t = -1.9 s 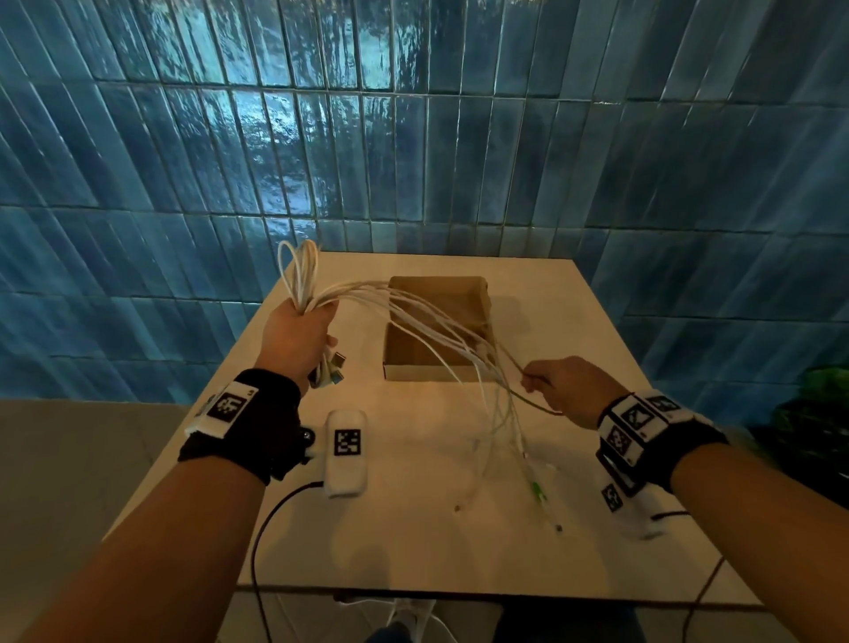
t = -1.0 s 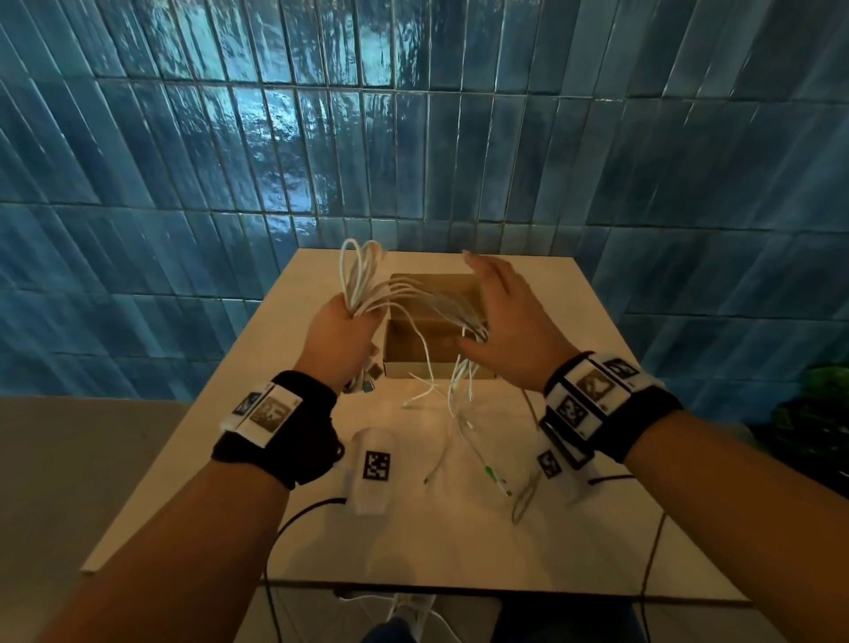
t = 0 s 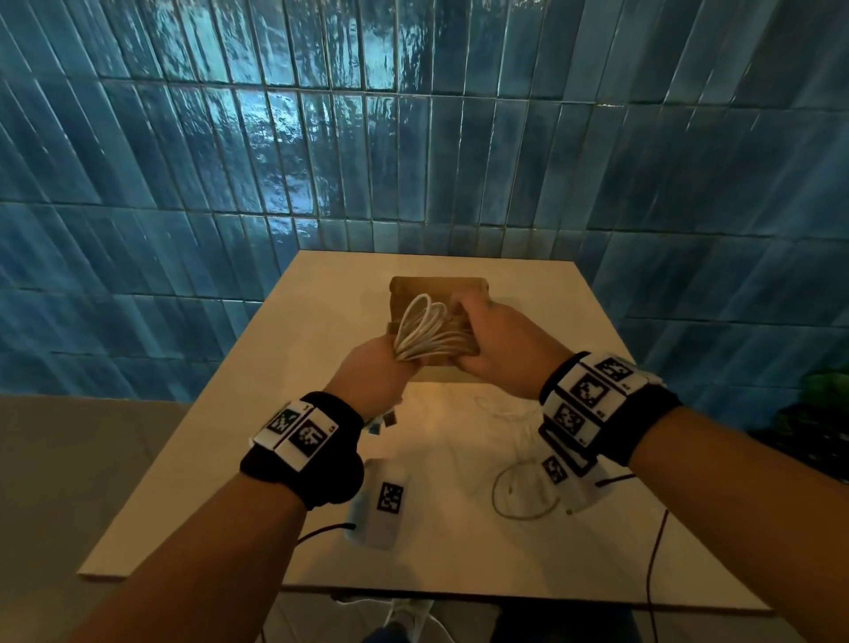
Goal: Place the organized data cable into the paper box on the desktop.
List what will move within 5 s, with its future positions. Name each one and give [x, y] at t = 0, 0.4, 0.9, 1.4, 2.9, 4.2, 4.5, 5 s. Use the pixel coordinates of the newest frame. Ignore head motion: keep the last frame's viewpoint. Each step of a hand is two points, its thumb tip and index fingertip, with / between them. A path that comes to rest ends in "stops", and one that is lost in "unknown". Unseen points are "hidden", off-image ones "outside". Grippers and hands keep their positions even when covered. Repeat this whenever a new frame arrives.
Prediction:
bundle of white data cables: [414, 339] [414, 335] [406, 335] [412, 363] [450, 353] [462, 364] [459, 370] [404, 337]
left hand: [425, 352]/[417, 361] [419, 351]/[413, 362] [413, 345]/[407, 353] [423, 389]/[414, 404] [460, 373]/[481, 385] [495, 381]/[499, 387] [508, 383]/[503, 393] [434, 317]/[448, 348]
right hand: [440, 358]/[444, 316] [443, 346]/[445, 326] [458, 344]/[448, 343] [468, 334]/[454, 332] [417, 354]/[440, 301] [423, 341]/[425, 302] [414, 307]/[445, 325] [428, 367]/[417, 333]

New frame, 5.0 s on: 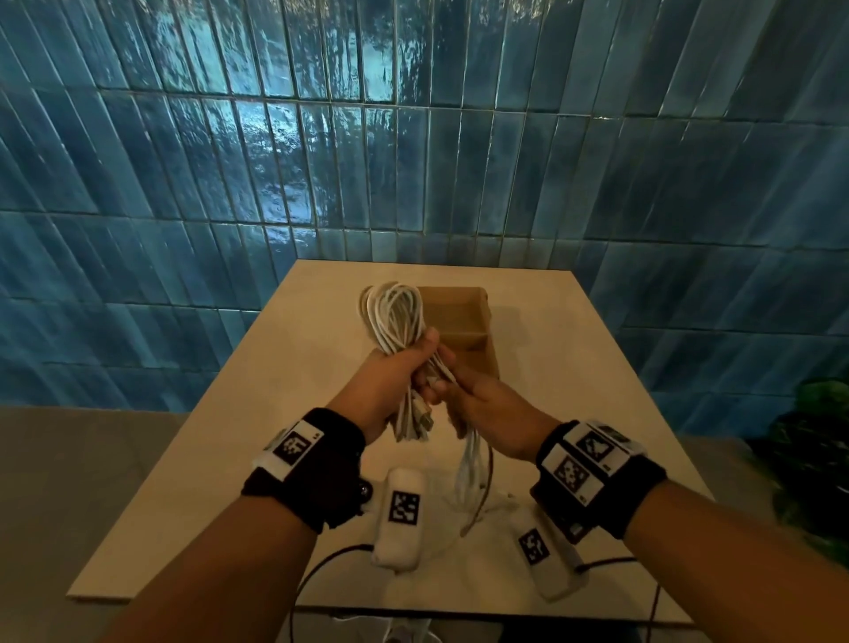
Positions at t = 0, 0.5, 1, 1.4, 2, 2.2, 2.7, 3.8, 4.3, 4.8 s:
bundle of white data cables: [405, 350] [399, 344] [350, 324] [364, 335] [404, 354] [417, 360] [452, 397] [411, 390] [440, 404] [456, 405]
left hand: [435, 329]/[449, 361] [416, 314]/[434, 332] [367, 294]/[372, 316] [375, 306]/[396, 331] [422, 327]/[420, 335] [444, 331]/[448, 343] [501, 440]/[500, 415] [438, 414]/[422, 404] [462, 442]/[465, 426] [483, 427]/[499, 422]
right hand: [429, 380]/[418, 345] [430, 373]/[423, 377] [442, 395]/[451, 410] [425, 436]/[430, 423] [421, 435]/[420, 432] [422, 430]/[421, 416] [462, 430]/[447, 416] [460, 345]/[458, 360] [476, 322]/[469, 337] [462, 338]/[456, 330]

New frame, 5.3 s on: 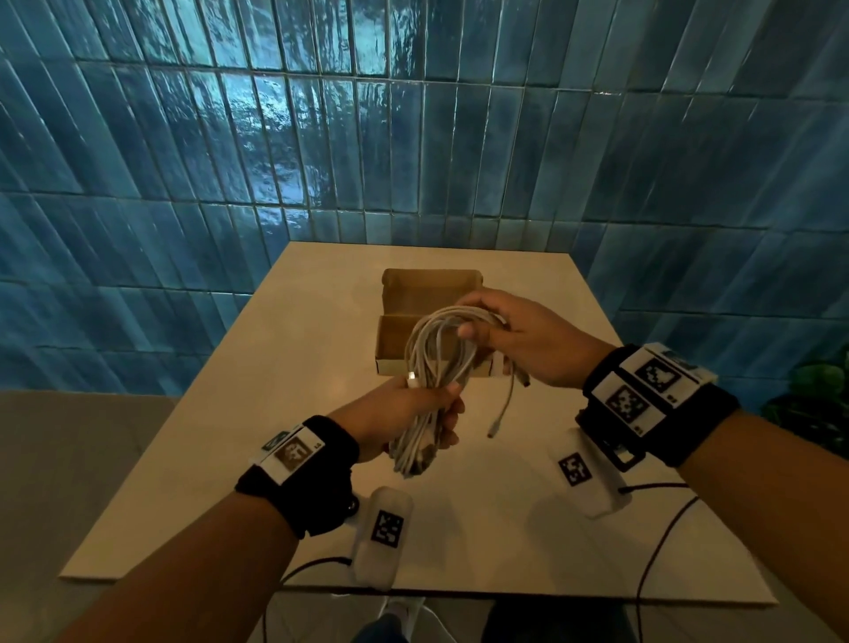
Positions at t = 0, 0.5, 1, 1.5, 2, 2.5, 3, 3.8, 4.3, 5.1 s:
bundle of white data cables: [431, 384] [439, 414] [442, 414] [425, 399] [442, 385] [434, 382] [442, 389] [455, 402] [442, 393] [450, 405]
left hand: [459, 387]/[459, 410] [464, 433]/[446, 457] [469, 426]/[449, 451] [451, 402]/[440, 429] [471, 378]/[472, 408] [462, 373]/[459, 401] [471, 383]/[468, 410] [482, 404]/[475, 433] [466, 388]/[460, 414] [487, 403]/[473, 430]
right hand: [455, 324]/[447, 317] [460, 313]/[460, 327] [466, 359]/[449, 350] [485, 324]/[486, 349] [481, 340]/[465, 348] [492, 309]/[460, 335] [488, 352]/[473, 356] [490, 346]/[467, 337] [480, 354]/[470, 361] [499, 350]/[493, 351]

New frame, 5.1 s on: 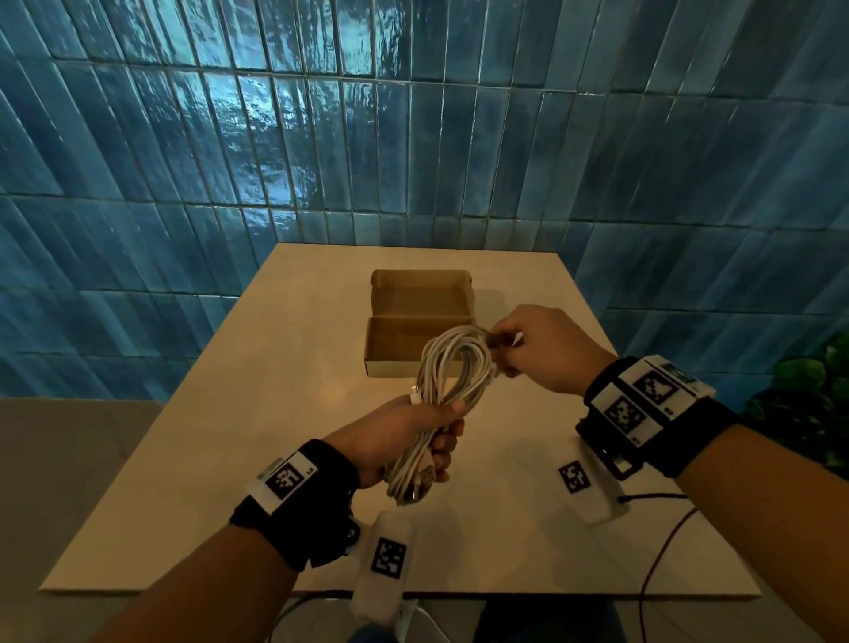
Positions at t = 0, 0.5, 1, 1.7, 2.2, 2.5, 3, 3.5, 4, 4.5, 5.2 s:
bundle of white data cables: [436, 406] [437, 407] [431, 399] [429, 388] [430, 385] [431, 389] stops
left hand: [473, 403]/[459, 430] [464, 417]/[452, 443] [454, 420]/[437, 439] [449, 404]/[453, 418] [453, 400]/[451, 412] [453, 392]/[462, 400] [452, 396]/[460, 395] [453, 393]/[465, 397] [451, 390]/[467, 389] stops
right hand: [486, 350]/[480, 352] [476, 321]/[468, 331] [468, 296]/[458, 303] [472, 293]/[465, 305] [473, 285]/[466, 295] [468, 308]/[455, 313] [461, 321]/[450, 325] [455, 346]/[428, 337] [455, 347]/[437, 343] [454, 348]/[440, 330] [460, 357]/[440, 338]

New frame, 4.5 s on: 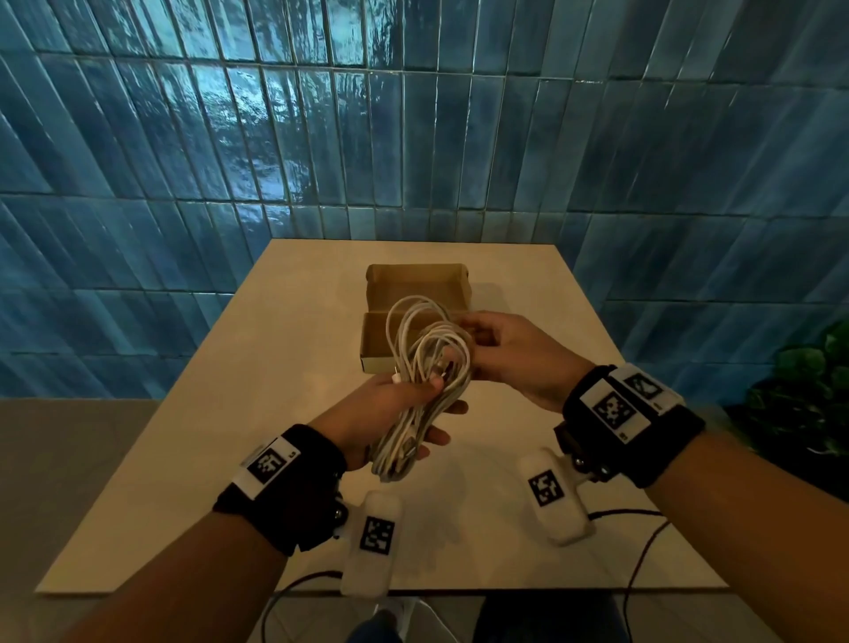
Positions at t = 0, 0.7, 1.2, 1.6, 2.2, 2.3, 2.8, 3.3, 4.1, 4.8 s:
bundle of white data cables: [421, 387] [421, 390] [423, 389] [427, 388] [424, 381] [424, 381] [423, 366] [412, 368] [406, 365] [433, 392]
left hand: [442, 377]/[459, 382] [446, 381]/[462, 384] [448, 379]/[468, 386] [450, 370]/[473, 382] [444, 357]/[469, 370] [442, 358]/[467, 370] [438, 360]/[457, 357] [432, 362]/[449, 364] [427, 346]/[444, 355] [462, 407]/[471, 386]
right hand: [449, 344]/[434, 326] [456, 353]/[435, 334] [451, 361]/[449, 313] [457, 358]/[459, 313] [457, 350]/[455, 341] [457, 357]/[452, 344] [447, 326]/[434, 316] [432, 345]/[440, 329] [419, 378]/[422, 373] [438, 304]/[433, 292]

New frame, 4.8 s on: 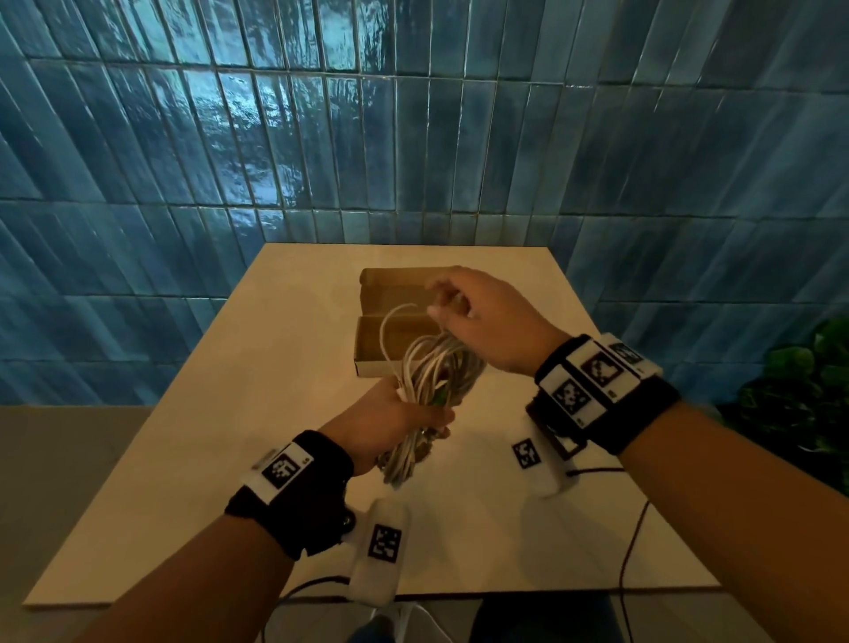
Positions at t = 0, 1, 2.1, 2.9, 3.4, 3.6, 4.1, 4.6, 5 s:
bundle of white data cables: [426, 395] [432, 394] [407, 383] [408, 383] [401, 385] [384, 375] [414, 386] [437, 398] [428, 395]
left hand: [455, 410]/[463, 389] [455, 415]/[467, 387] [438, 391]/[446, 380] [435, 392]/[443, 376] [423, 394]/[432, 379] [410, 377]/[414, 368] [440, 402]/[447, 378] [460, 419]/[466, 400] [457, 409]/[461, 400]
right hand: [430, 307]/[425, 296] [441, 289]/[431, 296] [448, 347]/[437, 345] [433, 367]/[411, 351] [451, 327]/[447, 327] [436, 372]/[434, 371] [430, 312]/[435, 285] [437, 289]/[433, 315] [425, 316]/[424, 334]

